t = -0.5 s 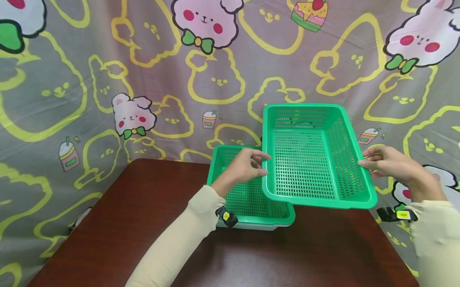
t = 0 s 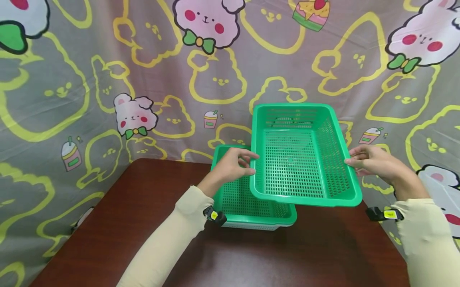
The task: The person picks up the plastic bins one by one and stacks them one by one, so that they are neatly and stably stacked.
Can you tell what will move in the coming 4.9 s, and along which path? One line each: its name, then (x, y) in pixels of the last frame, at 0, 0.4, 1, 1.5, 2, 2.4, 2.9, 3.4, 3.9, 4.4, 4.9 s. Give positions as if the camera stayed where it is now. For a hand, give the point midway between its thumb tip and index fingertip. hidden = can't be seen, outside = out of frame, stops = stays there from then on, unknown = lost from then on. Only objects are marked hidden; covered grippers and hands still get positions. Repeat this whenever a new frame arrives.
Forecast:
green perforated plastic bin: (300, 155) (290, 155) (277, 158) (270, 159) (263, 160) (260, 160) (255, 165) (252, 171) (251, 176) (251, 179) (250, 180)
left hand: (258, 165) (246, 165) (234, 168) (227, 169) (221, 169) (217, 169) (212, 173) (211, 178) (211, 183) (213, 185) (211, 187)
right hand: (349, 157) (336, 157) (323, 161) (315, 161) (308, 161) (304, 163) (298, 169) (294, 175) (293, 179) (291, 181) (289, 183)

